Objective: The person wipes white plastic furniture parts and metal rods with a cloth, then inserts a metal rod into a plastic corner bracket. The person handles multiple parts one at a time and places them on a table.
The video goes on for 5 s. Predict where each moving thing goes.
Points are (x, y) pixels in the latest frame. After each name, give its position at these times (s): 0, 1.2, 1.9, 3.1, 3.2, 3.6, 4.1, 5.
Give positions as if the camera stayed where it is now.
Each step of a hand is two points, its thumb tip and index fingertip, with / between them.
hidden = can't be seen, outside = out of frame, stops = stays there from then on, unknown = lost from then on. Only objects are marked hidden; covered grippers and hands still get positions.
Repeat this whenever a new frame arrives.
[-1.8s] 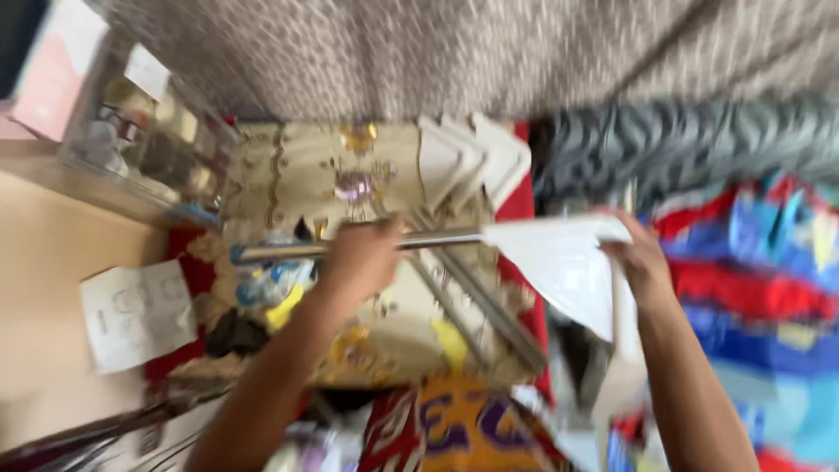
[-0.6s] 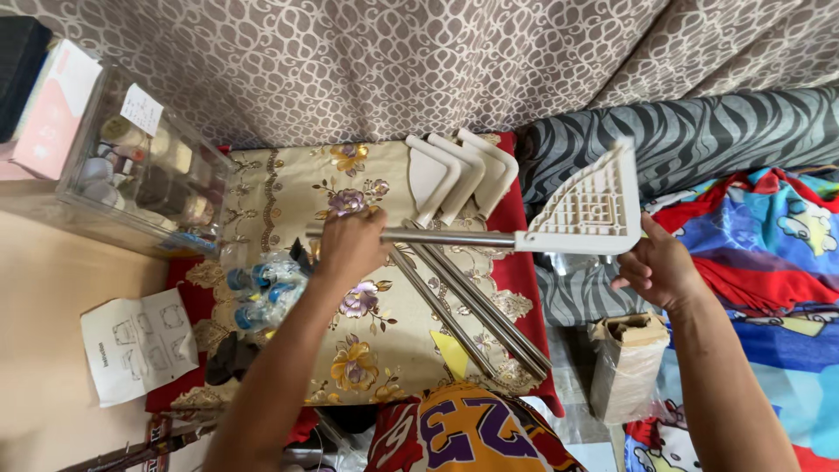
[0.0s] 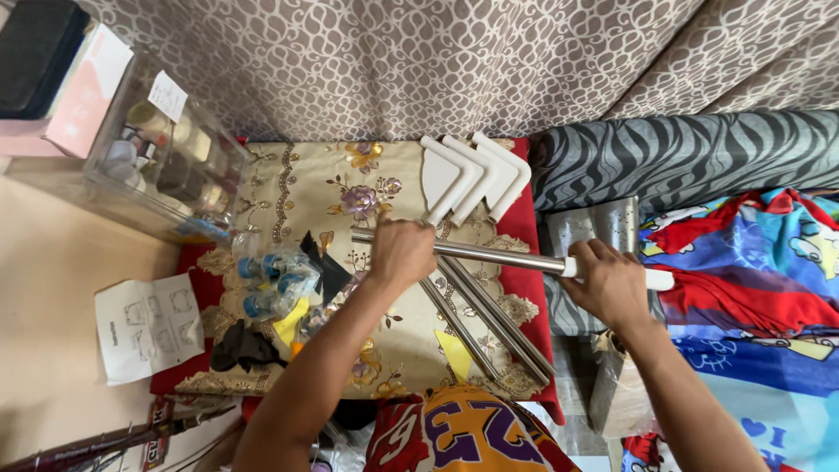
steel rod: (459, 250) (541, 248) (621, 274) (579, 246) (565, 238) (551, 233) (544, 237) (563, 269)
white plastic corner bracket: (629, 277) (664, 360) (664, 407) (661, 368) (667, 353) (679, 324) (684, 315) (688, 344)
white plastic corner bracket: (447, 177) (447, 177) (453, 132) (426, 58) (413, 43) (281, 65) (194, 145) (460, 216)
left hand: (422, 249)/(421, 249) (379, 230)/(368, 229) (455, 171)/(464, 163) (389, 134)/(390, 116) (375, 138)/(376, 127) (340, 181)/(338, 175) (321, 207)/(309, 192) (419, 251)/(408, 232)
right hand: (561, 277)/(574, 254) (613, 304)/(629, 292) (658, 350)/(672, 348) (624, 300)/(643, 304) (619, 291)/(645, 295) (626, 271)/(645, 255) (621, 266)/(641, 244) (594, 291)/(610, 283)

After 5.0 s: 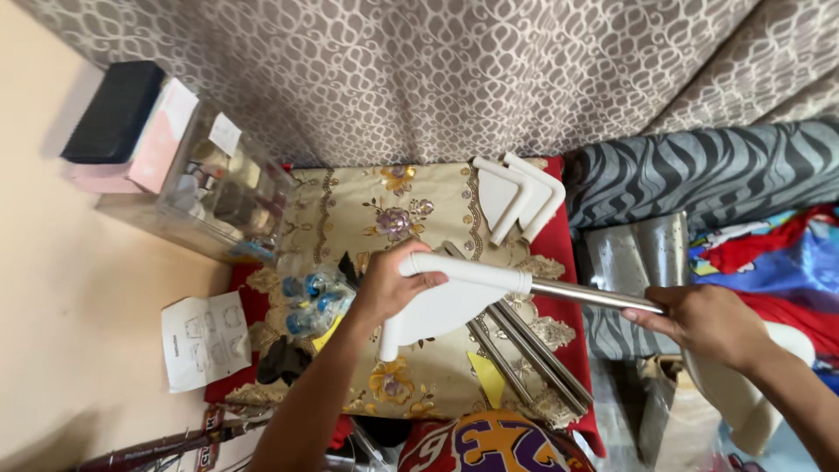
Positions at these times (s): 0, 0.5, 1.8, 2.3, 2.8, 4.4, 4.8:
steel rod: (596, 296) (596, 302) (585, 294) (633, 257) (682, 247) (715, 308) (692, 292)
white plastic corner bracket: (741, 380) (747, 390) (712, 390) (676, 405) (575, 337) outside outside
white plastic corner bracket: (443, 296) (446, 304) (441, 294) (560, 182) (720, 120) (598, 267) (583, 250)
left hand: (446, 282)/(436, 263) (453, 282)/(441, 262) (456, 257)/(447, 250) (416, 259)/(416, 263) (513, 336)/(505, 323) (523, 206)/(539, 194) (525, 202)/(526, 201)
right hand: (630, 320)/(649, 311) (630, 319)/(654, 312) (612, 313)/(634, 312) (651, 284)/(650, 314) (659, 282)/(637, 297) outside outside

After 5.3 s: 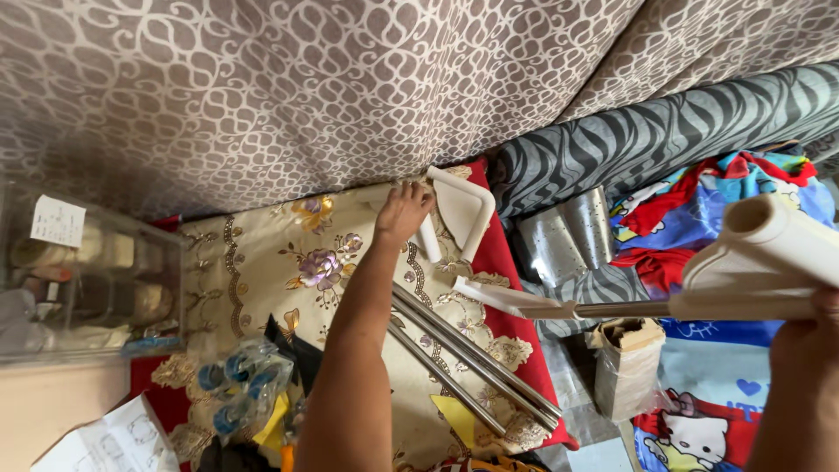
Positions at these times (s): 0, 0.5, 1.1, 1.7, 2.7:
steel rod: (621, 309) (632, 314) (605, 317) (606, 319) (599, 324)
white plastic corner bracket: (758, 266) (763, 270) (668, 214) (644, 217) (613, 243)
white plastic corner bracket: (514, 300) (526, 310) (518, 342) (541, 356) (528, 373)
white plastic corner bracket: (417, 223) (396, 231) (399, 255) stops
steel rod: (475, 347) (475, 347) (465, 340) (500, 352) (226, 405)
left hand: (416, 205)/(423, 189) (419, 215)/(421, 201) (507, 366)/(507, 355) (527, 367)/(559, 369) (405, 350)/(373, 317)
right hand: (813, 293)/(816, 271) (815, 295)/(823, 269) (695, 214)/(746, 177) (678, 220)/(707, 183) (647, 242)/(669, 194)

